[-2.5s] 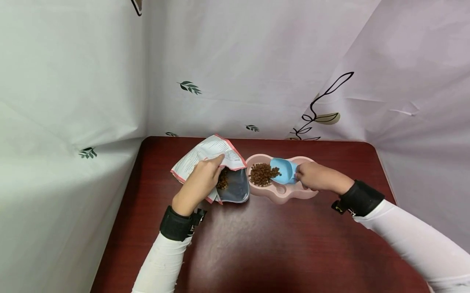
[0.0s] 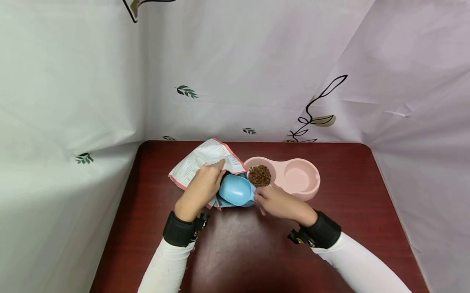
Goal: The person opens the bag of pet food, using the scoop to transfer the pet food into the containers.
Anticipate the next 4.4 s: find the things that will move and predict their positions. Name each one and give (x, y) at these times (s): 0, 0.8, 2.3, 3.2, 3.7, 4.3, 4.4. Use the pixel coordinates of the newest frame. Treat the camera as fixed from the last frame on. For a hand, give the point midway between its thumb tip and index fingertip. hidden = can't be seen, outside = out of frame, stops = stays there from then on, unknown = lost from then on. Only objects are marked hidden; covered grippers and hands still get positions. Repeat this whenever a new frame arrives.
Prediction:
light blue plastic scoop: (240, 191) (228, 187) (224, 186) (234, 192) (237, 193) (265, 197) (272, 195)
right hand: (257, 203) (234, 196) (229, 195) (246, 207) (251, 209) (285, 217) (293, 216)

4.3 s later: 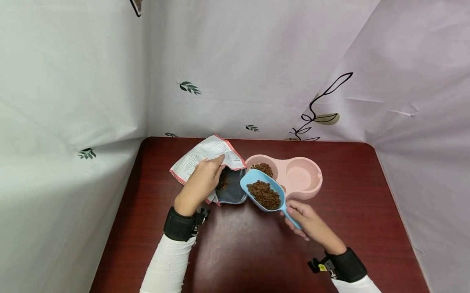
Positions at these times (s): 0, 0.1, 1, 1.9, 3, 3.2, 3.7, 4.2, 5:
light blue plastic scoop: (267, 195) (275, 193) (317, 184) (315, 179) (320, 173) (320, 172) (325, 162) (344, 158) (336, 176)
right hand: (287, 215) (295, 214) (335, 198) (333, 189) (337, 187) (338, 187) (342, 179) (352, 178) (339, 192)

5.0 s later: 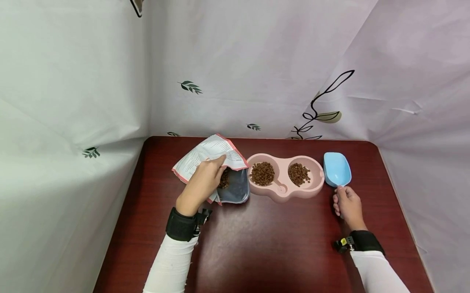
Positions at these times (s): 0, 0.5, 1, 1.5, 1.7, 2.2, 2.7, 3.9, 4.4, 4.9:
left hand: (227, 162) (227, 162) (227, 162) (227, 162) (227, 162) (227, 162) (227, 161) (228, 169) (212, 194) (208, 201)
right hand: (342, 190) (338, 191) (336, 191) (336, 191) (338, 192) (361, 203) (344, 196) (245, 185) (246, 183) (247, 192)

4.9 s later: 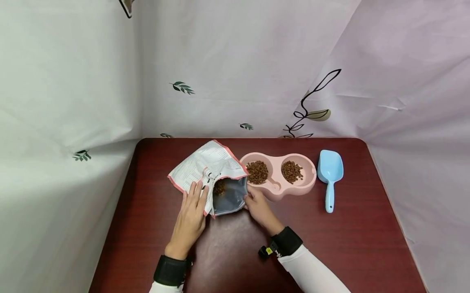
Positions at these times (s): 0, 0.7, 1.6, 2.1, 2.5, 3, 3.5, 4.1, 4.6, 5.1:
red and white pet food bag: (211, 177) (211, 194) (217, 217) (237, 208) (250, 205) (251, 203) (254, 202) stops
left hand: (203, 201) (194, 216) (184, 214) (205, 190) (221, 187) (221, 183) (225, 179) (227, 180) stops
right hand: (242, 191) (236, 183) (249, 201) (274, 203) (287, 200) (291, 196) (296, 196) (295, 184) (296, 181) (301, 182)

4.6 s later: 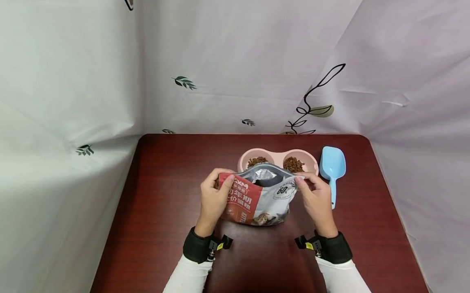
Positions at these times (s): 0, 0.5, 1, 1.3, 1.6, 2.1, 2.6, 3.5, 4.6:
left hand: (234, 175) (232, 173) (240, 176) (241, 176) (247, 177) (248, 178) (253, 180) stops
right hand: (298, 177) (303, 178) (303, 179) (302, 179) (302, 180) (302, 180) (299, 180) (294, 183) (290, 184)

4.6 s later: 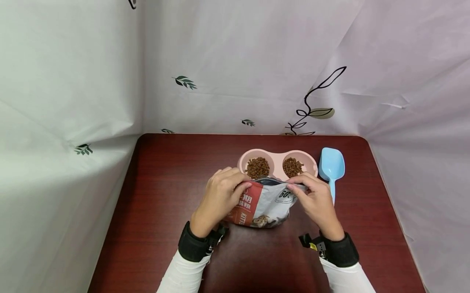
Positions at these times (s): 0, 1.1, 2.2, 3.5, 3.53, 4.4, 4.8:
right hand: (289, 186) (282, 188) (274, 187) (259, 187) (259, 187) (259, 190) (263, 195)

